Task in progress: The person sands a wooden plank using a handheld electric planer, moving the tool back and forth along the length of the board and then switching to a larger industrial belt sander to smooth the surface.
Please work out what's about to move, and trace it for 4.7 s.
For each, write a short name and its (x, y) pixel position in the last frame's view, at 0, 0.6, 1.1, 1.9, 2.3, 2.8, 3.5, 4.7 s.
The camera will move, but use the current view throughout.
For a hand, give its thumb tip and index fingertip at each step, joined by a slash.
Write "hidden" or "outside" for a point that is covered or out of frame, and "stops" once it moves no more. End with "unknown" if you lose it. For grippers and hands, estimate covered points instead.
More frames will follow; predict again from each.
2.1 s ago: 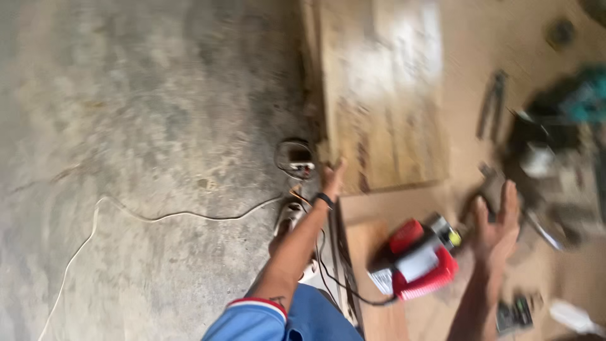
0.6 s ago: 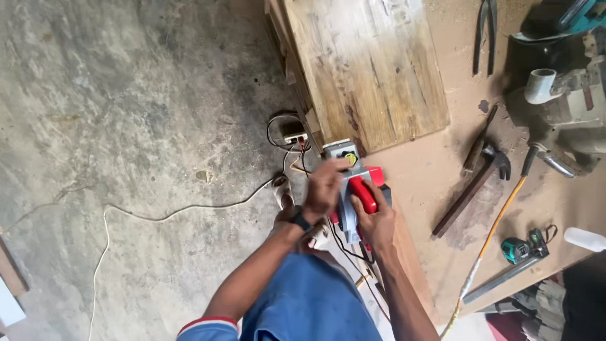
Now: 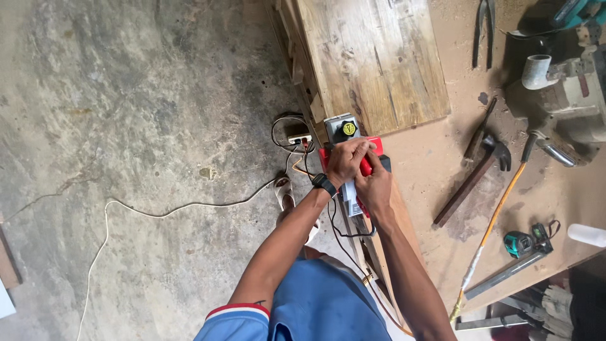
red and grey electric planer: (350, 161) (347, 153) (342, 129) (328, 79) (325, 53) (309, 17) outside outside
left hand: (367, 140)/(375, 146) (301, 200)/(312, 202) (320, 210)/(317, 198) (333, 197)/(325, 170) (311, 173)/(311, 173) (325, 133)/(331, 149) (334, 137)/(324, 149) (317, 96)/(303, 101)
right hand: (348, 165)/(357, 148) (342, 149)/(351, 132) (336, 121)/(345, 104) (323, 72)/(331, 56) (322, 44)/(333, 27) (310, 16)/outside outside outside

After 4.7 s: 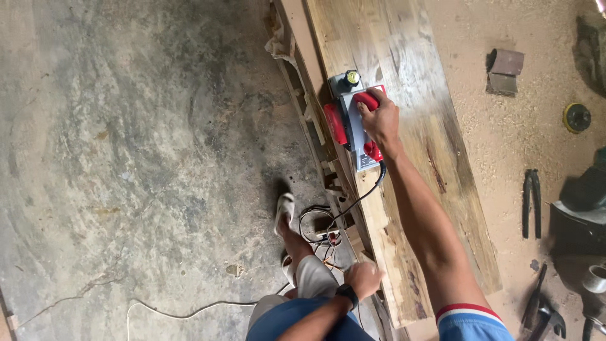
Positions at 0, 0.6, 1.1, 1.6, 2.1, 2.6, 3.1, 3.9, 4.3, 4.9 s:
red and grey electric planer: (357, 118) (344, 78) (334, 45) (332, 30) (326, 6) outside outside outside outside outside
left hand: (381, 270)/(370, 280) (360, 191)/(362, 177) (358, 191)/(363, 168) (354, 153)/(361, 138) (357, 153)/(363, 139) (361, 148)/(363, 137) (308, 47)/(312, 50) (279, 22)/(277, 28) (280, 33)/(275, 36) (328, 37)/(290, 35)
right hand: (358, 103)/(366, 89) (345, 63)/(354, 48) (334, 30)/(344, 16) (330, 17)/(339, 0) outside outside outside outside outside outside

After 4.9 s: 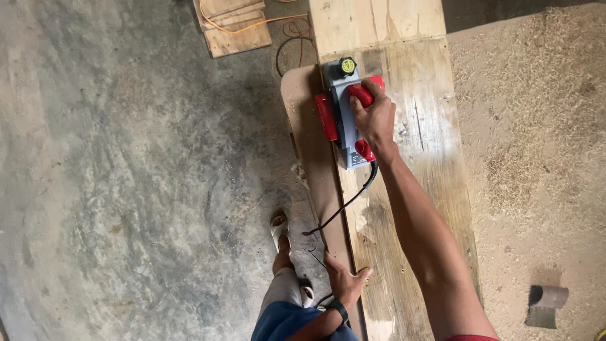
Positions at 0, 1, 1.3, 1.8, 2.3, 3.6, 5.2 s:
red and grey electric planer: (350, 112) (338, 78) (335, 66) (331, 45) (325, 16) outside outside
left hand: (370, 268)/(329, 250) (370, 274)/(332, 255) (369, 277)/(337, 260) (347, 206)/(307, 189) (347, 180)/(302, 170) (346, 177)/(303, 165) unknown
right hand: (354, 97)/(363, 81) (340, 61)/(346, 46) (338, 47)/(345, 33) (336, 24)/(340, 13) outside outside outside

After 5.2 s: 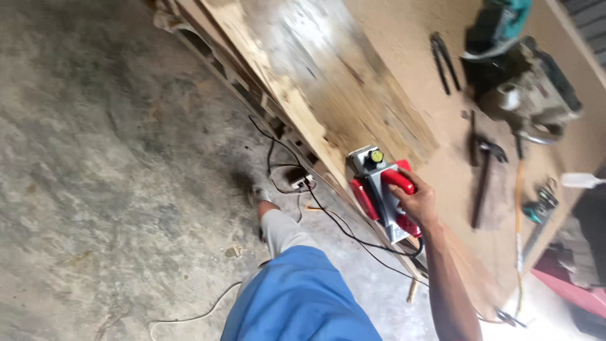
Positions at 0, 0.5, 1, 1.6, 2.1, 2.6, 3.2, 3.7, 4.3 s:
red and grey electric planer: (383, 192) (408, 218) (390, 220) (384, 214) (374, 201) (365, 183) (348, 157) (331, 141) (327, 134)
right hand: (387, 186)/(397, 167) (411, 227)/(415, 208) (389, 222)/(391, 204) (387, 217)/(388, 200) (376, 203)/(376, 185) (364, 183)/(366, 165) (344, 155)/(345, 138) (329, 138)/(330, 121) (322, 125)/(324, 110)

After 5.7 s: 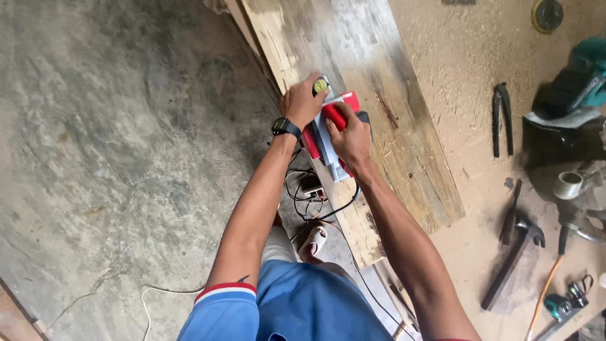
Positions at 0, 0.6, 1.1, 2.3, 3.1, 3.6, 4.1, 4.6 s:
red and grey electric planer: (331, 127) (313, 91) (299, 56) outside outside outside outside outside
left hand: (327, 92)/(319, 77) (311, 52)/(302, 43) (300, 18)/(292, 10) outside outside outside outside outside
right hand: (326, 123)/(332, 105) (307, 84)/(313, 64) (292, 45)/(298, 24) outside outside outside outside outside

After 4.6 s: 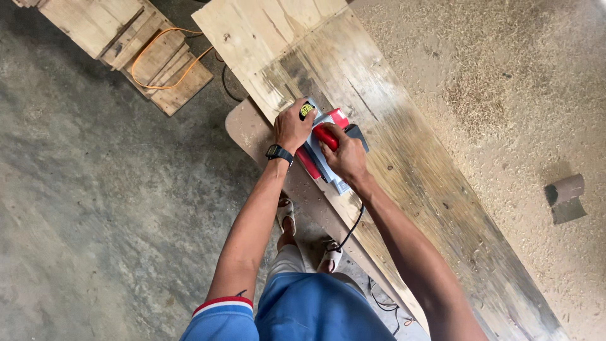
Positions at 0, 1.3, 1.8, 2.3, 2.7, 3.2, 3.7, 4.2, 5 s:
red and grey electric planer: (324, 145) (254, 73) (335, 148) outside outside outside outside outside outside
left hand: (315, 111)/(307, 103) (240, 39)/(232, 35) (340, 94)/(336, 85) outside outside outside outside outside/(470, 338) outside/(475, 336)
right hand: (320, 146)/(323, 126) (246, 71)/(247, 47) (323, 183)/(346, 165) outside outside outside outside outside outside

